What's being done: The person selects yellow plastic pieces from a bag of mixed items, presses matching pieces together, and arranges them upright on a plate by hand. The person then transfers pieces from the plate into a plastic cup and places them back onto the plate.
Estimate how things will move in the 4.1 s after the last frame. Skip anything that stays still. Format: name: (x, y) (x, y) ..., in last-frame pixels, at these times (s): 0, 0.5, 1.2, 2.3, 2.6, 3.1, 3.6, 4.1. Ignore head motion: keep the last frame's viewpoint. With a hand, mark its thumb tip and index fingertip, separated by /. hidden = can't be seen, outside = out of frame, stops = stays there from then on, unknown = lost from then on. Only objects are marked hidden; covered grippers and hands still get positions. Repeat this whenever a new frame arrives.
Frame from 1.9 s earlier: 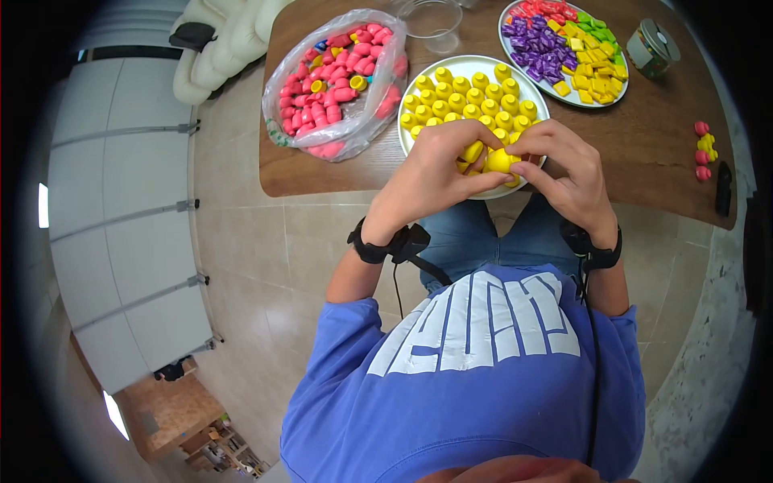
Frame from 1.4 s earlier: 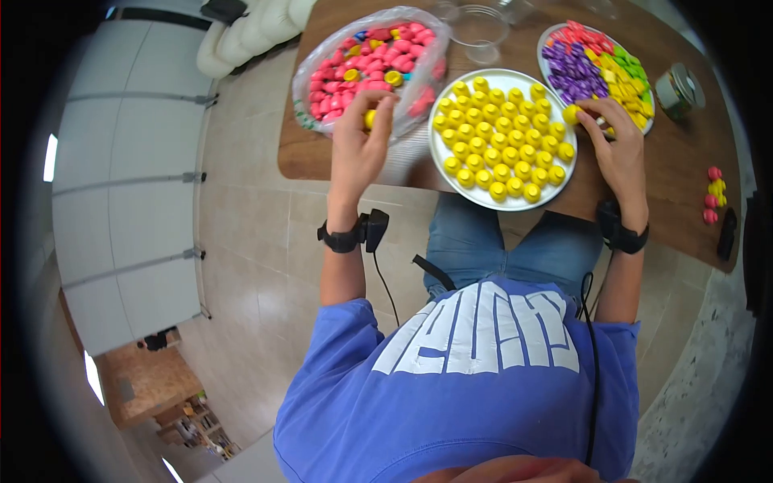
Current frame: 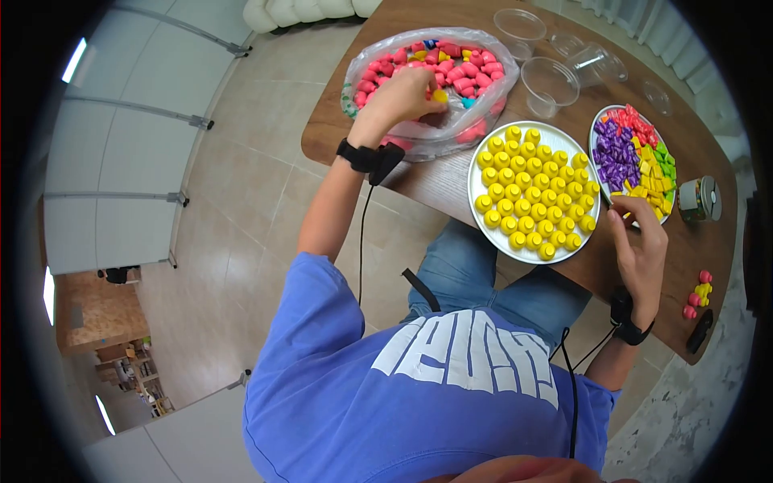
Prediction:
yellow bottle bottom half: hidden hidden (495, 168) (512, 192) (510, 197) (516, 197) (517, 195) (507, 179)
yellow bottle bottom half: (440, 97) hidden hidden (543, 181) (547, 202) (554, 205) (559, 192) (572, 137)
yellow bottle top half: hidden hidden hidden (579, 188) (568, 197) (575, 200) (580, 187) (586, 134)
left hand: (448, 103)/(435, 90) (449, 59)/(440, 52) (540, 166)/(531, 162) (571, 203)/(544, 170) (566, 222)/(542, 181) (571, 229)/(548, 180) (563, 206)/(551, 171) (531, 173)/(528, 153)
right hand: (618, 215)/(618, 203) (625, 240)/(628, 228) (546, 180)/(529, 144) (581, 190)/(580, 172) (580, 200)/(578, 184) (586, 199)/(581, 182) (595, 182)/(589, 161) (591, 132)/(587, 109)

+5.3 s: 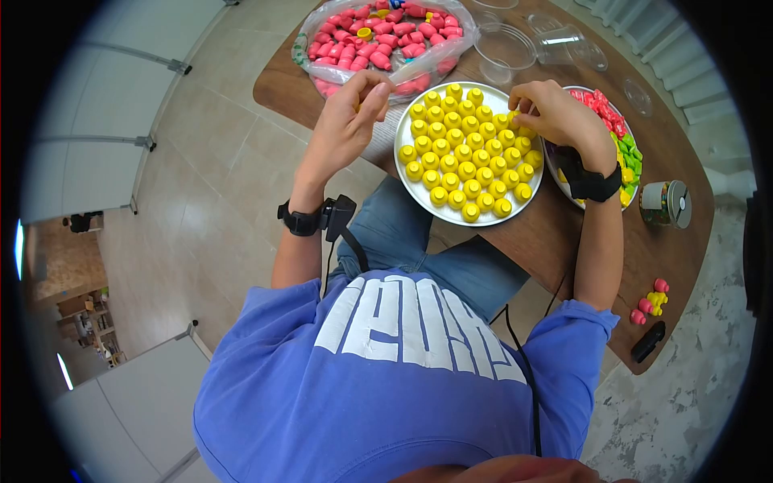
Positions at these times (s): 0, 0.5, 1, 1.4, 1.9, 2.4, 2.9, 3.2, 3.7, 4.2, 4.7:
yellow bottle bottom half: hidden hidden hidden hidden (360, 106) (377, 143) (372, 141) (357, 120) (356, 116) (354, 115) (351, 103)
left hand: (382, 84)/(393, 91) (384, 84)/(396, 96) (359, 76)/(377, 78) (365, 78)/(377, 79) (382, 95)/(385, 93) (401, 161)/(392, 144) (396, 153)/(391, 137) (388, 127)/(378, 117) (389, 116)/(376, 108) (387, 115)/(372, 107) (377, 102)/(370, 90)
right hand: (518, 115)/(520, 105) (519, 119)/(521, 114) (538, 110)/(533, 100) (535, 129)/(527, 108) (529, 128)/(522, 105) (530, 127)/(524, 104) (537, 105)/(538, 89) (645, 357)/(659, 318) (638, 467)/(662, 402) (658, 454)/(669, 390) (656, 446)/(675, 382)

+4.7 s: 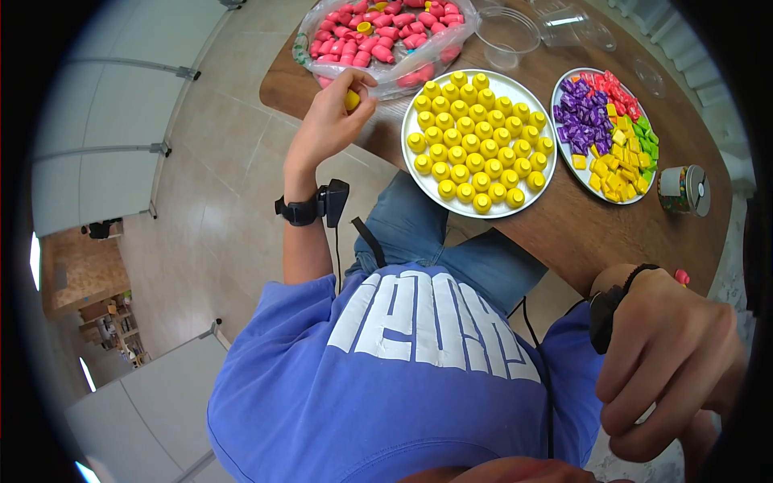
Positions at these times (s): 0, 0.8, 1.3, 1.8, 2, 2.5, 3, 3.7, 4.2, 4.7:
yellow bottle bottom half: (351, 100) hidden hidden outside (394, 12) (426, 87) (436, 106) (445, 117) (472, 91) (517, 80)
yellow bottle top half: (374, 6) (374, 6) outside outside (483, 20) (468, 66) (448, 99) (465, 103) (489, 80) (520, 74)
left hand: (378, 97)/(371, 85) (374, 30)/(358, 17) (381, 6)/(383, 3) outside (452, 12)/(475, 23) (413, 61)/(450, 50) (461, 140)/(448, 86) (470, 148)/(448, 89) (458, 77)/(467, 73) (393, 55)/(402, 53)
right hand: (656, 469)/(685, 399) (610, 147)/(636, 132) (590, 124)/(600, 91) (556, 101)/(550, 55) (516, 81)/(498, 30) (493, 90)/(477, 50) (480, 109)/(466, 73) (488, 108)/(480, 81) (485, 108)/(460, 57) (518, 84)/(508, 58)

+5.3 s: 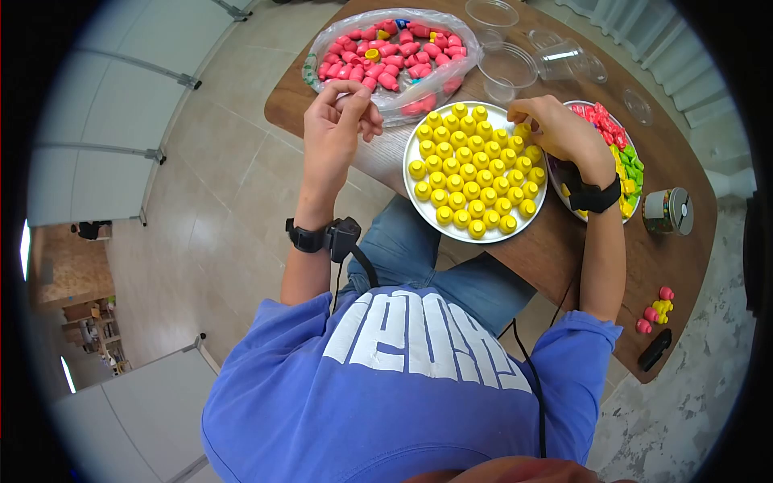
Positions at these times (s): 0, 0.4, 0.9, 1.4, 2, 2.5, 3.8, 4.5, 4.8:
yellow bottle bottom half: (372, 54) (372, 54) (372, 54) (373, 54) (371, 44) hidden (448, 61) (474, 121) (468, 114)
yellow bottle top half: (382, 34) (382, 34) (382, 34) (382, 34) (382, 34) (382, 31) (475, 62) (498, 101) (486, 103)
left hand: (363, 89)/(368, 89) (362, 87)/(368, 89) (358, 87)/(362, 89) (370, 62)/(365, 56) (384, 48)/(369, 45) (384, 35)/(384, 25) (464, 66)/(464, 60) (486, 142)/(475, 105) (487, 133)/(474, 102)
right hand: (532, 135)/(517, 114) (539, 126)/(521, 110) (526, 129)/(512, 109) (545, 119)/(532, 98) (553, 126)/(544, 97) (556, 125)/(549, 99) (522, 99)/(516, 67) (498, 113)/(489, 84) (496, 108)/(495, 81)

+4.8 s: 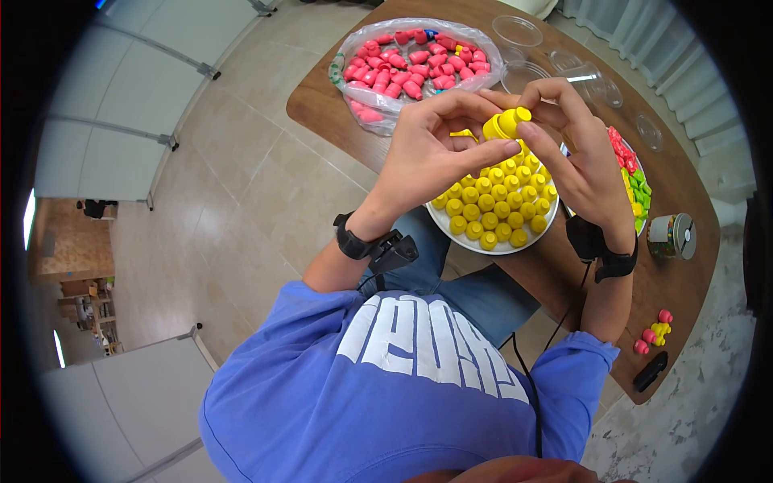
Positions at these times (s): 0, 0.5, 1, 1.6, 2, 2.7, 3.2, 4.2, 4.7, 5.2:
yellow bottle bottom half: (495, 128) (495, 137) (491, 136) (499, 136) (508, 134) (514, 138) (511, 137) (544, 146) (539, 152) (534, 150)
yellow bottle top half: (515, 120) (511, 123) (513, 130) (518, 131) (514, 119) (514, 121) (515, 126) (544, 139) (540, 146) (536, 144)
left hand: (512, 148)/(501, 117) (515, 156)/(502, 120) (512, 159)/(498, 123) (515, 157)/(501, 115) (503, 128)/(503, 105) (502, 137)/(500, 118) (505, 151)/(499, 125) (473, 129)/(467, 116) (464, 123)/(462, 111) (431, 59)/(431, 50)
right hand: (523, 126)/(523, 100) (526, 131)/(523, 106) (529, 139)/(524, 118) (532, 144)/(532, 120) (523, 157)/(516, 102) (525, 151)/(519, 105) (528, 141)/(519, 112) (546, 147)/(549, 128) (546, 156)/(542, 135) (548, 153)/(544, 132)

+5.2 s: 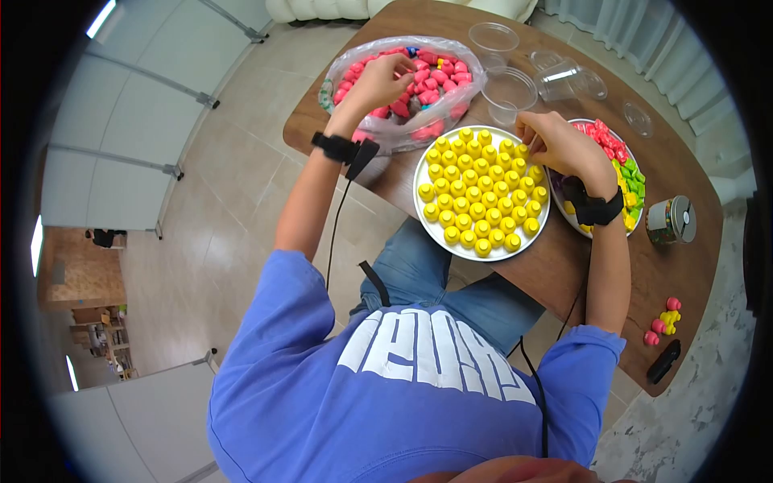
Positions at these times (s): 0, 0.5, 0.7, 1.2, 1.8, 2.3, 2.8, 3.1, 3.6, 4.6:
yellow bottle top half: (440, 63) (445, 66) (446, 58) (470, 157) (511, 142) (523, 137) (517, 140) (516, 143) (502, 139) (476, 155)
yellow bottle bottom half: hidden hidden hidden hidden hidden (402, 115) (402, 115) (406, 114) (436, 123) (469, 157)
left hand: (414, 76)/(413, 68) (436, 67)/(440, 63) (439, 73)/(433, 67) (470, 171)/(473, 168) (401, 148)/(398, 129) (370, 125)/(361, 113) (393, 124)/(387, 122) (409, 121)/(402, 112) (440, 135)/(436, 113) (470, 177)/(470, 142)
right hand: (535, 155)/(528, 134) (544, 150)/(540, 129) (549, 139)/(546, 120) (491, 180)/(493, 154) (532, 149)/(535, 132) (543, 143)/(547, 131) (539, 143)/(543, 132) (538, 147)/(540, 135) (525, 145)/(528, 129) (503, 163)/(502, 139)

